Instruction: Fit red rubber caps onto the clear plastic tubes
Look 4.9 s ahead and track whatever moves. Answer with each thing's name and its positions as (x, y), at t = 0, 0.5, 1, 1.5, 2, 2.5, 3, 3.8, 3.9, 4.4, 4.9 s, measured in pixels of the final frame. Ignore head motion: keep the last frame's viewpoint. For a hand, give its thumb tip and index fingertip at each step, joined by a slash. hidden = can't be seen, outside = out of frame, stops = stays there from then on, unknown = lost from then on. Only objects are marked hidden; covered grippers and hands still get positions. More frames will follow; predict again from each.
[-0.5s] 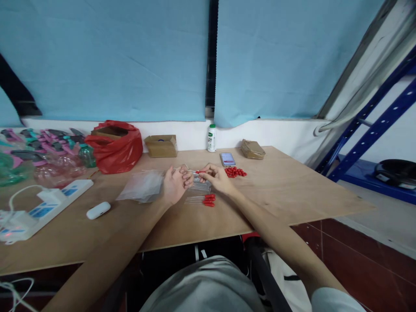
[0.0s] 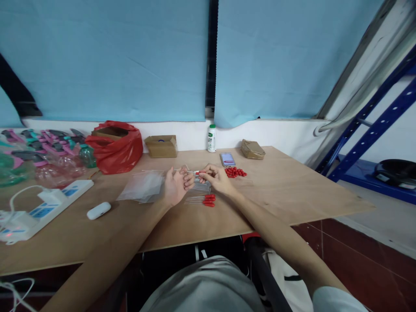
clear plastic tube: (188, 172) (188, 173) (189, 170) (189, 170) (190, 171) (190, 171) (189, 173) (190, 173) (190, 173) (190, 172) (198, 176)
red rubber cap: (200, 172) (200, 172) (200, 170) (201, 170) (201, 171) (201, 172) (201, 173) (199, 173) (199, 173) (200, 172) (211, 176)
left hand: (175, 164)/(182, 175) (176, 164)/(183, 175) (174, 164)/(183, 173) (175, 164)/(183, 171) (175, 164)/(184, 171) (175, 165)/(183, 173) (176, 165)/(184, 174) (177, 166)/(184, 175) (177, 167)/(185, 175) (177, 166)/(186, 174) (186, 170)/(188, 171)
right hand: (200, 175)/(201, 175) (200, 175)/(202, 176) (200, 173)/(200, 172) (200, 174)/(200, 169) (201, 175)/(199, 170) (201, 174)/(200, 172) (200, 175)/(200, 175) (199, 176)/(200, 176) (199, 176)/(200, 176) (200, 175)/(200, 175) (207, 182)/(207, 183)

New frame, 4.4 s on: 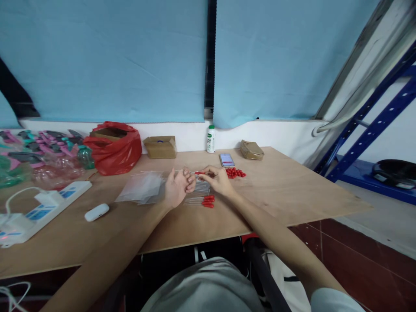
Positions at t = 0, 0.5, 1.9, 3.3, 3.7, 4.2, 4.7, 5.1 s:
clear plastic tube: (189, 173) (197, 177) (195, 194) hidden hidden hidden hidden hidden
red rubber cap: (200, 173) (210, 177) (206, 194) hidden hidden hidden hidden hidden
left hand: (176, 167)/(185, 175) (185, 171)/(188, 172) (191, 186)/(190, 187) (193, 177)/(197, 176) (194, 177)/(195, 181) stops
right hand: (199, 176)/(200, 176) (207, 183)/(207, 184) (206, 193)/(210, 193) (216, 171)/(215, 169) (216, 166)/(217, 165) (218, 169)/(216, 168) unknown

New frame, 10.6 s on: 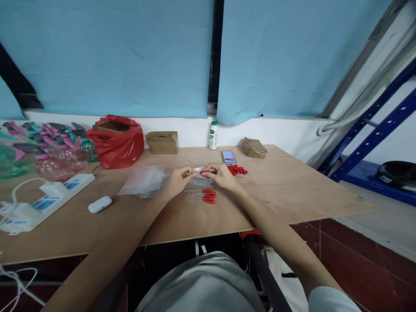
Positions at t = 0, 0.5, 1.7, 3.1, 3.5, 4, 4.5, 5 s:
clear plastic tube: (193, 173) (194, 175) (193, 175) (193, 175) (193, 174) (195, 183) (195, 189) (195, 190)
red rubber cap: (204, 172) (204, 174) (203, 175) (204, 175) (203, 173) (205, 185) (206, 191) (206, 191)
left hand: (197, 174)/(197, 176) (199, 176)/(198, 177) (199, 177)/(197, 178) (199, 177)/(198, 178) (199, 176)/(198, 176) (200, 184)/(200, 185) (201, 186)/(202, 187) (199, 190)/(198, 190)
right hand: (202, 174)/(203, 174) (202, 175)/(203, 175) (201, 179)/(202, 178) (202, 177)/(202, 177) (202, 175)/(202, 175) (203, 184)/(205, 184) (206, 177)/(213, 182) (204, 181)/(212, 185)

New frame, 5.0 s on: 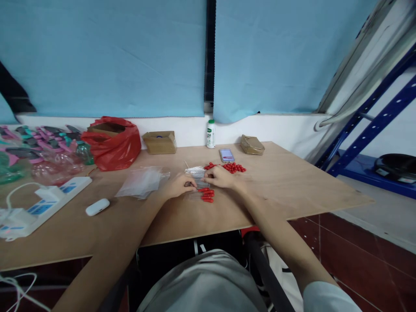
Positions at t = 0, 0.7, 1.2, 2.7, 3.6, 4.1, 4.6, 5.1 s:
red rubber cap: hidden hidden (208, 168) (210, 167) (202, 172) stops
left hand: (198, 189)/(196, 189) (193, 181)/(194, 181) (191, 174)/(193, 175) (194, 173)/(196, 178) (197, 175)/(200, 177) (196, 174)/(198, 179) (197, 175)/(199, 179) (197, 175)/(199, 174)
right hand: (202, 180)/(210, 184) (201, 184)/(206, 184) (208, 167)/(211, 172) (211, 172)/(209, 170) (201, 177)/(201, 175) (200, 177)/(202, 178) (200, 178)/(202, 179) (201, 176)/(201, 173)

